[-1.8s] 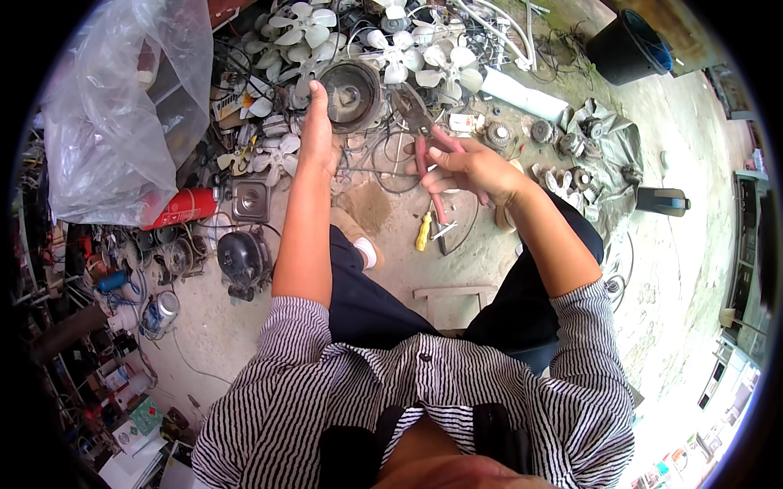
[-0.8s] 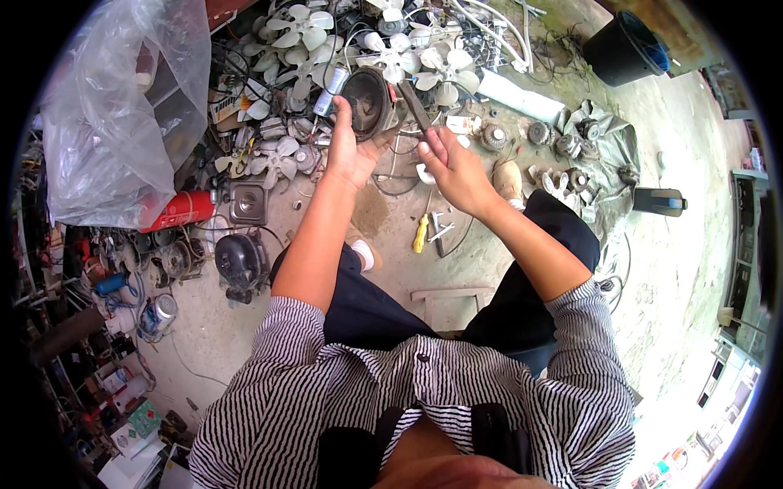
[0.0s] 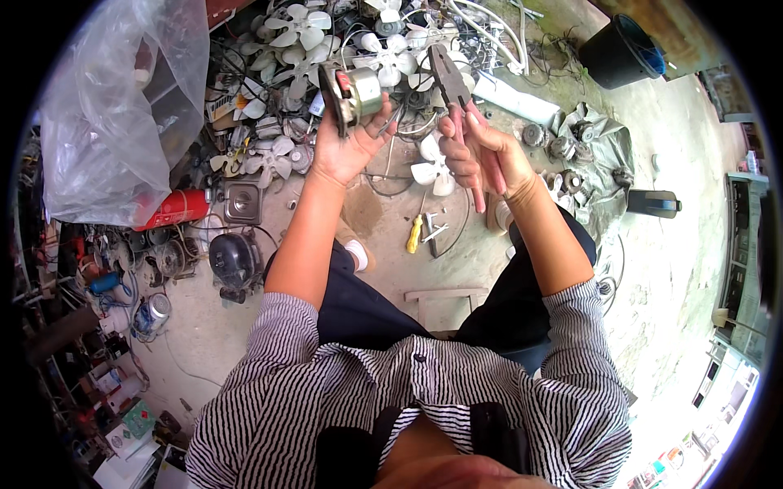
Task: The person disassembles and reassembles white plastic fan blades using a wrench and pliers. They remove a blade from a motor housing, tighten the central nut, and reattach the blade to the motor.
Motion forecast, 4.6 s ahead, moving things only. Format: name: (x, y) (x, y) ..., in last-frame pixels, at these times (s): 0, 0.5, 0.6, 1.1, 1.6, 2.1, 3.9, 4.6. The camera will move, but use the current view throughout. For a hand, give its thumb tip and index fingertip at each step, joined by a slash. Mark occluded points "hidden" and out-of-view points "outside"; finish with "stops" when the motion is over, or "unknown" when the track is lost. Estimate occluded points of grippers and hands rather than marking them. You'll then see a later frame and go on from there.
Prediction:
round metal motor with dark pulley disc: (351, 97) (311, 91) (300, 91) (292, 80) (286, 92) (242, 99) (331, 98) (399, 136)
red-handled pliers: (461, 112) (415, 195) (419, 184) (406, 225) (417, 239) (407, 237) stops
left hand: (331, 98)/(366, 86) (306, 94)/(342, 79) (298, 97)/(332, 79) (275, 93)/(304, 70) (267, 98)/(320, 74) (236, 103)/(288, 76) (301, 89)/(339, 102) (377, 107)/(371, 133)
right hand: (473, 110)/(448, 129) (416, 213)/(409, 208) (419, 201)/(408, 189) (416, 233)/(406, 213) (412, 228)/(427, 210) (472, 112)/(478, 98) (625, 47)/(631, 49) (422, 144)/(413, 148)

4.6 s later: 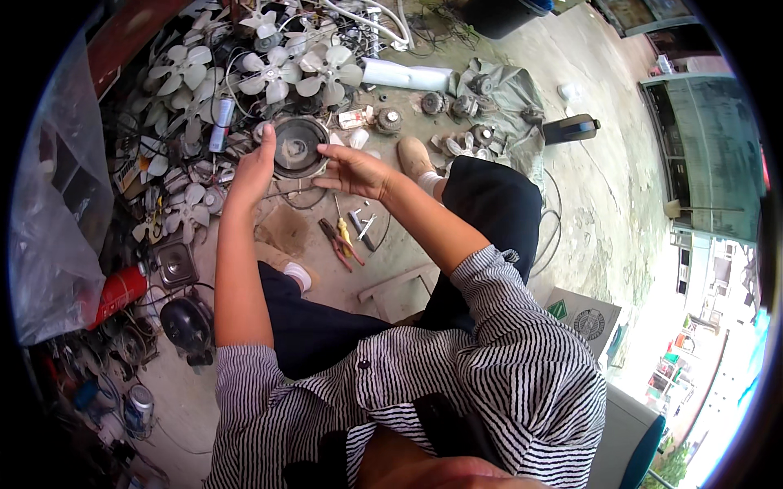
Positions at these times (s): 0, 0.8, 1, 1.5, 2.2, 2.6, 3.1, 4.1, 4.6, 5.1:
round metal motor with dark pulley disc: (296, 145) (444, 103) (429, 102) stops
motor with white five-blade fan and cord: (349, 159) (349, 159) (349, 159) (349, 159) (350, 159) (327, 167) (292, 176) (238, 157) (244, 150) (237, 114)
left hand: (268, 124)/(270, 152) (296, 159)/(268, 151) (305, 191)/(285, 178) (334, 192)/(319, 170) (280, 159)/(279, 132) (270, 149)/(259, 132) (220, 165)/(201, 146) (183, 136)/(222, 112) (187, 146)/(226, 121) (213, 138)/(247, 113)
right hand: (322, 146)/(314, 153) (439, 100)/(436, 106) (387, 120)/(405, 111) (388, 120)/(410, 111) (385, 154)/(382, 147) (363, 173)/(369, 172) (340, 135)/(343, 130) (365, 68)/(370, 70) (365, 235)/(377, 238) (357, 232)/(366, 237)

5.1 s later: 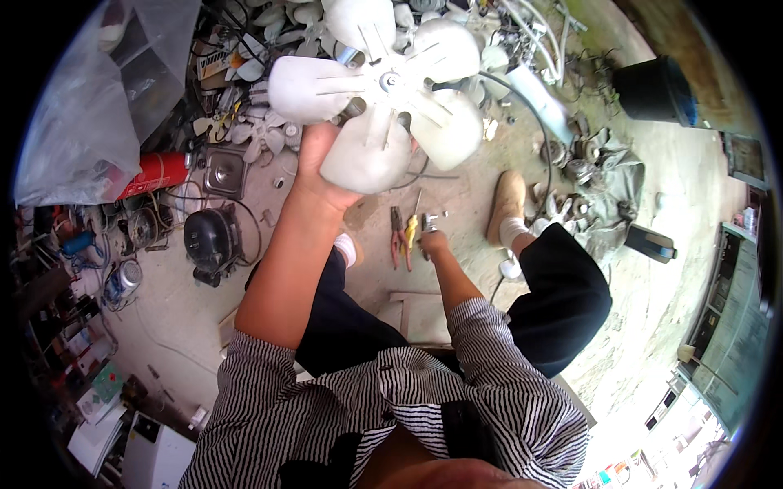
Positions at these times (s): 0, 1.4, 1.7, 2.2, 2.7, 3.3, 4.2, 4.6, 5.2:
motor with white five-blade fan and cord: (387, 83) (423, 80) (449, 91) (462, 98) (467, 106) (468, 95) (484, 96) (484, 101) (459, 116)
small silver wrench: (429, 232) (477, 127) (488, 126) (494, 131) (492, 141) (501, 134) (518, 120) (512, 122) (474, 144)
left hand: (335, 88)/(388, 79) (350, 68)/(421, 62) (366, 79)/(429, 76) (398, 89)/(433, 79) (380, 85)/(430, 89) (332, 107)/(407, 58) (394, 114)/(442, 71) (401, 148)/(433, 73) (450, 117)/(407, 72)
right hand: (421, 233)/(425, 240) (482, 125)/(471, 120) (488, 123)/(477, 118) (490, 126)/(480, 122) (483, 133)/(478, 139) (494, 127)/(486, 133) (506, 127)/(505, 86) (505, 130)/(497, 94) (464, 148)/(466, 102)

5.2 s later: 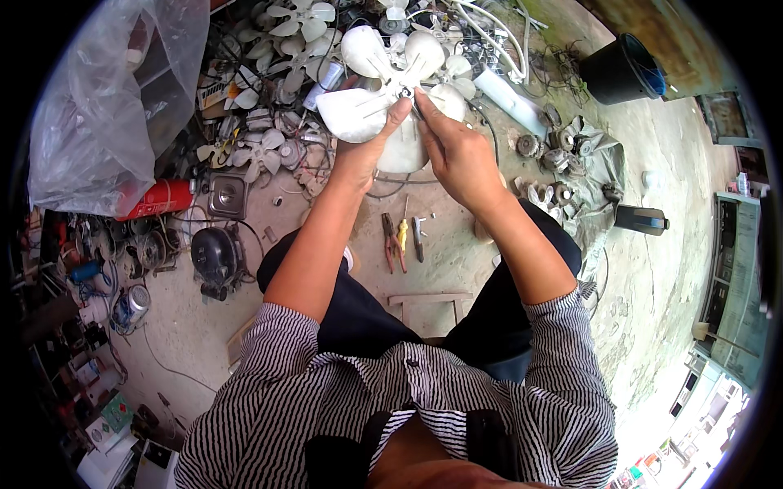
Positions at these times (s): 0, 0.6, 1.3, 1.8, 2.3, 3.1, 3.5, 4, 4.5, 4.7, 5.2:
motor with white five-blade fan and cord: (401, 93) (396, 100) (392, 112) (388, 104) (387, 106) (393, 117) (392, 139) (379, 103) (387, 104) (385, 103) (384, 113)
small silver wrench: (420, 115) (417, 120) (419, 126) (410, 126) (410, 127) (419, 132) (426, 140) (451, 110) (414, 134) (412, 133) (419, 131)
left hand: (408, 107)/(374, 81) (410, 119)/(391, 94) (398, 129)/(380, 104) (395, 121)/(378, 104) (397, 127)/(376, 104) (399, 143)/(370, 111) (403, 163)/(372, 111) (388, 120)/(380, 110) (395, 122)/(381, 106) (395, 123)/(374, 101) (394, 132)/(350, 89)
right hand: (424, 131)/(419, 93) (426, 137)/(414, 96) (436, 144)/(410, 108) (418, 142)/(407, 103) (418, 144)/(404, 105) (437, 152)/(409, 115) (460, 150)/(416, 133) (451, 120)/(434, 122) (421, 136)/(407, 152) (417, 136)/(403, 151) (425, 136)/(416, 156)

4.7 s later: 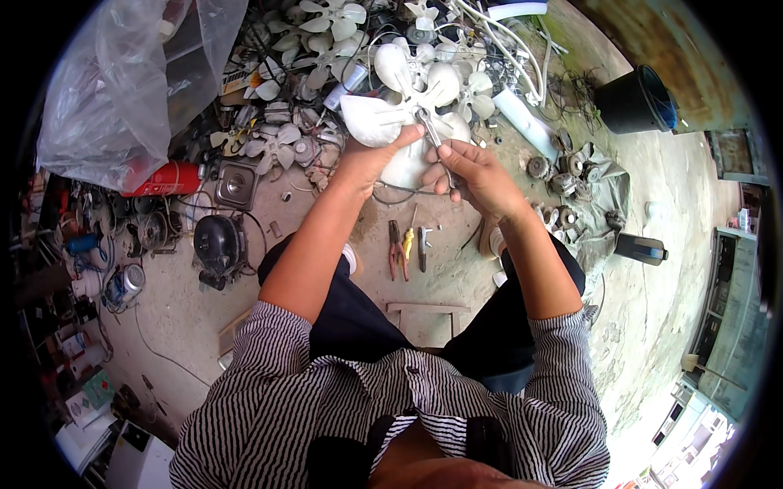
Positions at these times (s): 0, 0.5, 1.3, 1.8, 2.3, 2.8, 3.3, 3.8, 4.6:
motor with white five-blade fan and cord: (414, 111) (412, 121) (420, 113) (421, 111) (426, 121) (434, 118) (435, 120) (435, 118) (436, 112)
small silver wrench: (438, 144) (445, 144) (445, 145) (440, 149) (462, 138) (478, 124) (470, 126) (475, 130) (478, 129)
left hand: (422, 132)/(402, 109) (420, 141)/(380, 93) (423, 135)/(397, 104) (426, 134)/(386, 94) (427, 145)/(387, 83) (431, 142)/(370, 81) (446, 151)/(378, 83) (445, 149)/(379, 83) (447, 139)/(389, 77)
right hand: (443, 147)/(427, 161) (450, 148)/(438, 167) (450, 148)/(441, 166) (444, 148)/(428, 163) (467, 144)/(457, 145) (461, 128)/(459, 132) (456, 127)/(450, 144) (459, 133)/(461, 135) (464, 128)/(461, 141)

